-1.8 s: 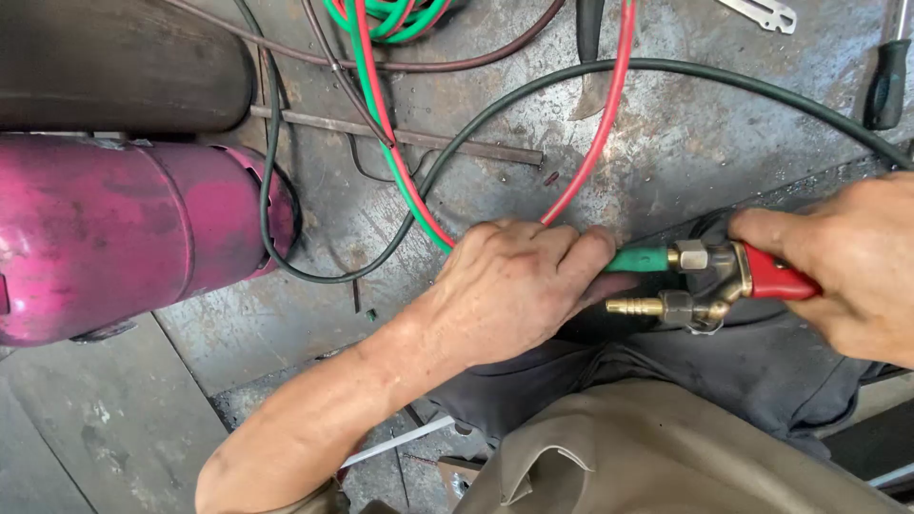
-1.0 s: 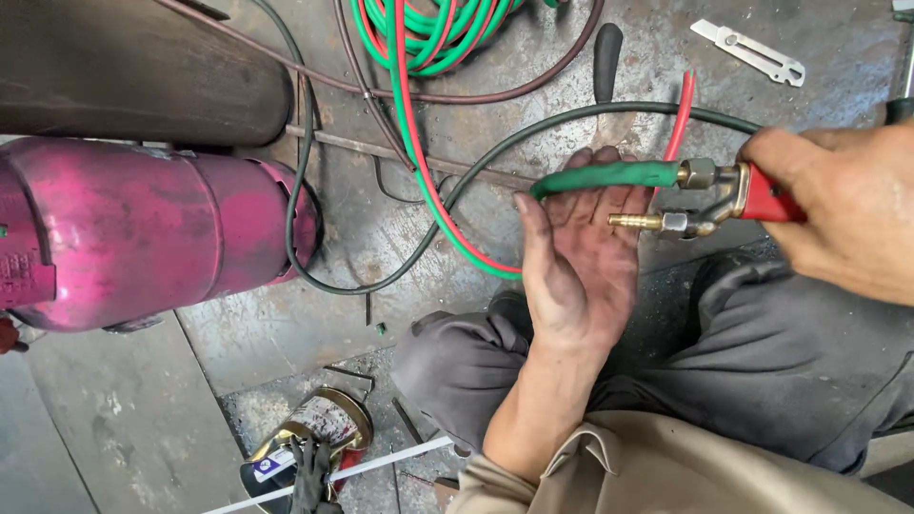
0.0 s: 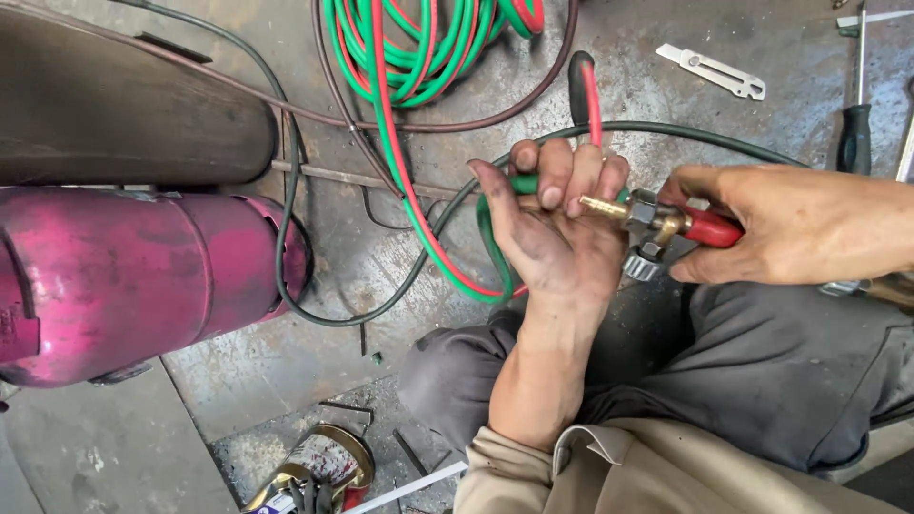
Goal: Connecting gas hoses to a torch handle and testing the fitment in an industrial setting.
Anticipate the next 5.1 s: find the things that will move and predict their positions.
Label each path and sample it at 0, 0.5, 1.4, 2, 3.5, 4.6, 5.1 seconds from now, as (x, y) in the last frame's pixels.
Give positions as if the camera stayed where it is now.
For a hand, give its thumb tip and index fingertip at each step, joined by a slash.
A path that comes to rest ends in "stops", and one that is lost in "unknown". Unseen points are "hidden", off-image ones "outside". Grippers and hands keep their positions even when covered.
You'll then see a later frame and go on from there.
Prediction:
red-handled gas cutting torch: (711, 228) (677, 204) (687, 171) (712, 190) (787, 431) (714, 321) (709, 367)
green and red twin gas hose: (443, 264) (417, 265) (426, 262) (423, 266) (471, 279) (488, 261) (495, 251)
left hand: (469, 162)/(530, 167) (389, 203)/(471, 230) (435, 183)/(480, 175) (478, 169)/(537, 147) (605, 446)/(611, 397) (602, 335)/(607, 293) (625, 381)/(615, 350)
right hand: (672, 276)/(673, 234) (680, 213)/(687, 165) (674, 181)/(700, 155) (692, 173)/(704, 170) (778, 452)/(736, 420) (666, 368)/(665, 285) (688, 421)/(684, 376)

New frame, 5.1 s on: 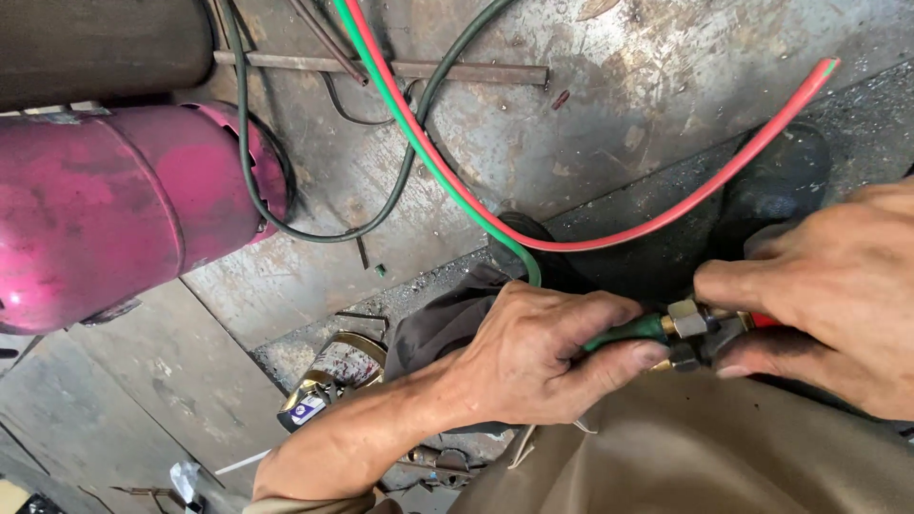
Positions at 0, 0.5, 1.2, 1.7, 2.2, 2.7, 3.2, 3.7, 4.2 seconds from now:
red-handled gas cutting torch: (765, 317) (768, 257) (735, 151) (727, 148) (768, 178) (689, 246) (698, 220) (704, 231) (714, 217)
green and red twin gas hose: (478, 214) (499, 204) (494, 211) (517, 207) (553, 186) (528, 211) (495, 235) (491, 233) (473, 223)
left hand: (652, 364)/(639, 323) (651, 330)/(635, 313) (611, 291)/(607, 304) (597, 288)/(613, 320) (592, 337)/(627, 352) (600, 309)/(614, 324) (576, 344)/(569, 290) (596, 305)/(575, 268) (561, 309)/(574, 301)
right hand: (735, 384)/(732, 327) (761, 282)/(700, 236) (691, 178)/(653, 171) (677, 167)/(647, 163) (691, 203)/(654, 219) (669, 271)/(616, 207) (664, 291)/(688, 246) (656, 291)/(694, 253) (717, 258)/(673, 166)

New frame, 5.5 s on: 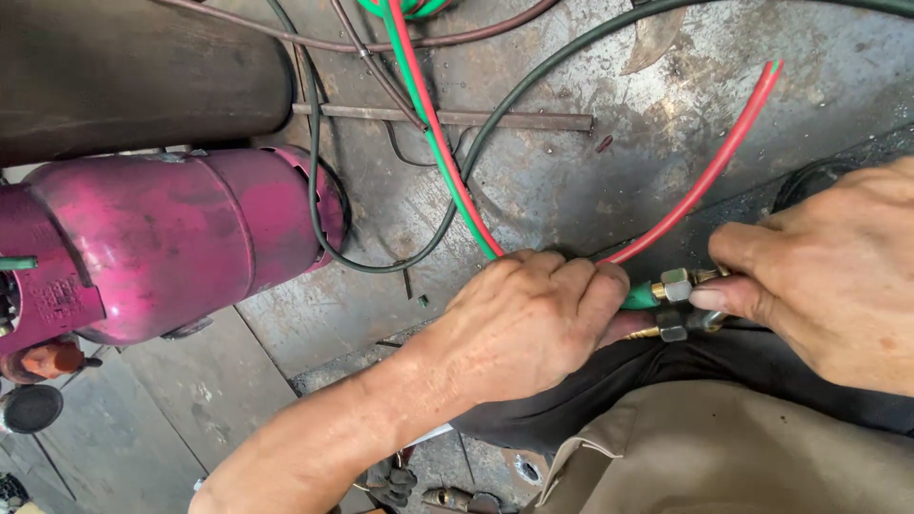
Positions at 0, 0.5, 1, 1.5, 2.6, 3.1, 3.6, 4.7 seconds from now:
red-handled gas cutting torch: (743, 274) (735, 224) (741, 199) (752, 150) (747, 191) (731, 194) (709, 203) (777, 185)
green and red twin gas hose: (478, 228) (456, 211) (450, 238) (431, 249) (447, 259) (453, 239) (449, 236) (454, 268)
left hand: (631, 327)/(599, 296) (588, 263)/(587, 272) (561, 312)/(580, 299) (563, 302)/(579, 261) (600, 276)/(613, 273) (583, 246)/(587, 232) (611, 266)/(622, 284) (626, 274)/(627, 260)
right hand: (703, 302)/(755, 277) (726, 260)/(690, 174) (757, 191)/(691, 149) (764, 129)/(731, 98) (743, 159)/(757, 156) (767, 180)/(758, 153) (749, 181)/(728, 148) (787, 198)/(759, 162)

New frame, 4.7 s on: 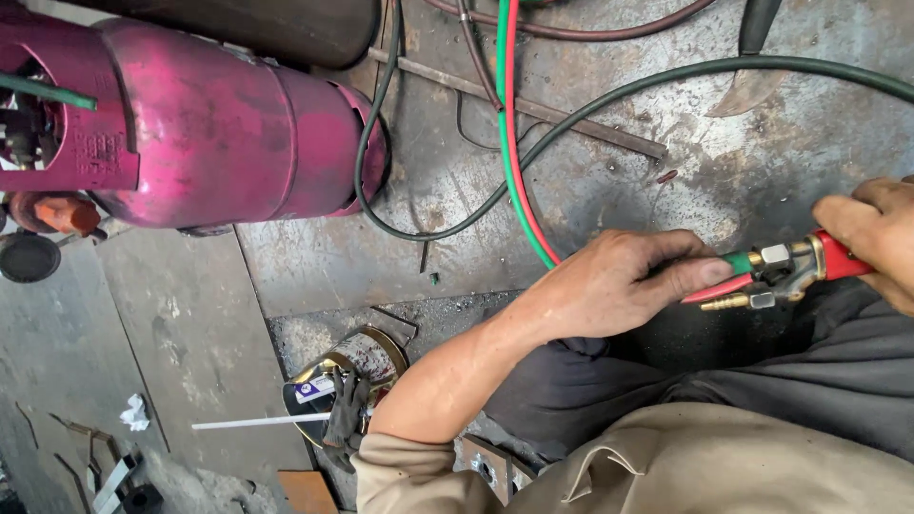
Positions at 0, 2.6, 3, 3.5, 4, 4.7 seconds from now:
red-handled gas cutting torch: (840, 256) (853, 219) (835, 196) (825, 183) (828, 183) (850, 160)
green and red twin gas hose: (531, 231) (570, 276) (589, 188) (594, 181) (593, 185) (612, 188)
left hand: (720, 273)/(712, 267) (650, 156)/(658, 167) (730, 185)/(737, 194) (730, 199)/(732, 201) (734, 200)/(738, 207) (762, 220)/(752, 210)
right hand: (845, 271)/(829, 228) (846, 232)/(835, 181) (835, 210)/(850, 165) (866, 173)/(875, 153) (864, 173)/(873, 153) (860, 159)/(855, 128)

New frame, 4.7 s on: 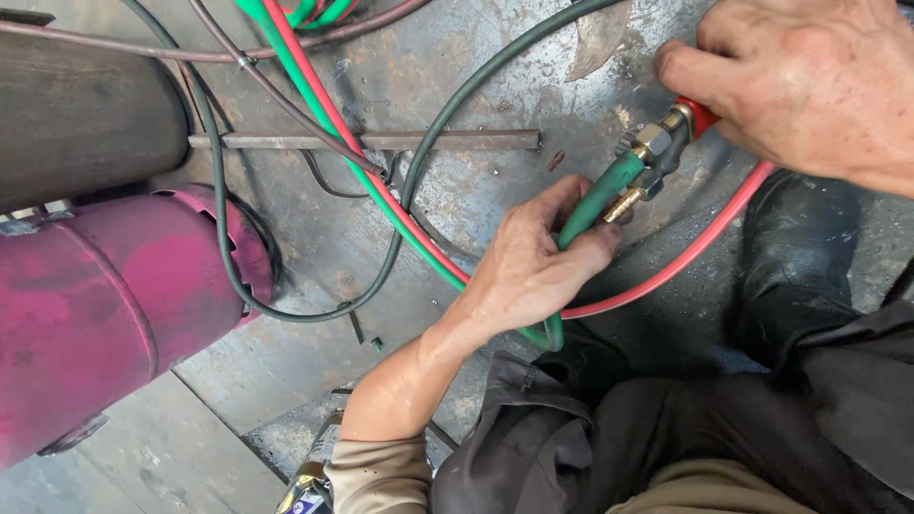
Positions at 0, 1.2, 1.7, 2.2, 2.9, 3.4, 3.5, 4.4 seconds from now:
red-handled gas cutting torch: (695, 114) (682, 105) (686, 120) (667, 133) (659, 149) (660, 149) (660, 148) (642, 182)
green and red twin gas hose: (436, 257) (448, 264) (461, 247) (462, 240) (472, 239) (476, 238) (476, 237) (464, 220)
left hand: (612, 236)/(604, 217) (622, 235)/(609, 205) (601, 217)/(608, 197) (604, 214)/(604, 197) (609, 220)/(613, 204) (610, 210)/(624, 206) (610, 210)/(625, 207) (613, 173)/(612, 155)
right hand: (709, 105)/(684, 75) (695, 97)/(688, 76) (724, 90)/(690, 78) (730, 121)/(692, 92) (742, 130)/(700, 99) (745, 136)/(701, 109) (739, 137)/(700, 114) (684, 147)/(665, 123)

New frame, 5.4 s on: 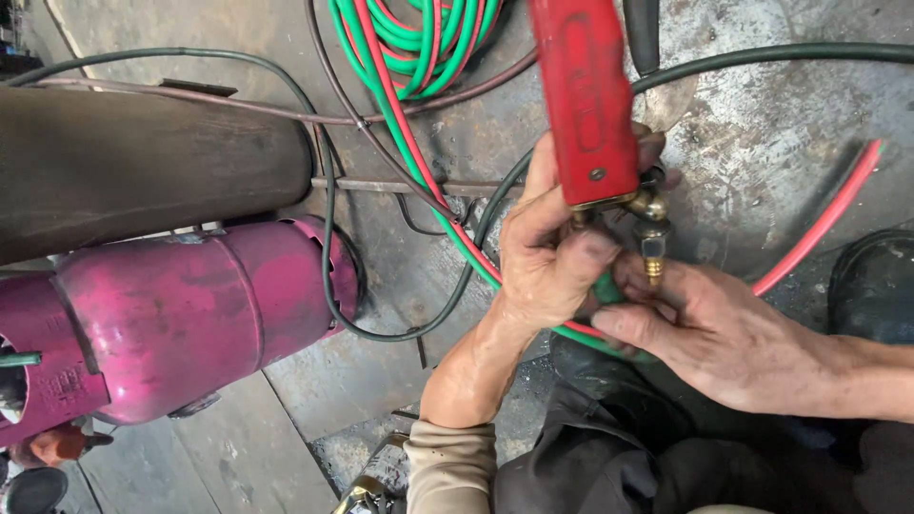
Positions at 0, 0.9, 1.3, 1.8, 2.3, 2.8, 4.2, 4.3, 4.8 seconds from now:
red-handled gas cutting torch: (588, 107) (389, 272) (378, 288) (426, 159) (373, 231) (372, 219) (404, 204) (417, 200) (422, 207)
green and red twin gas hose: (478, 261) (580, 303) (584, 300) (560, 279) (626, 284) (586, 286) (613, 337) (622, 357) (624, 291)
left hand: (615, 238)/(641, 187) (306, 314)/(303, 229) (303, 342)/(262, 275) (331, 195)/(363, 81) (286, 262)/(396, 215) (344, 253)/(416, 240) (370, 217)/(463, 273) (394, 221)/(475, 281) (430, 191)/(500, 231)
right hand: (608, 326)/(615, 322) (634, 266)/(635, 236) (640, 295)/(613, 287) (608, 291)/(588, 294) (627, 282)/(611, 259) (627, 272)/(618, 288) (624, 345)/(592, 380) (635, 369)/(609, 401) (616, 312)/(631, 302)

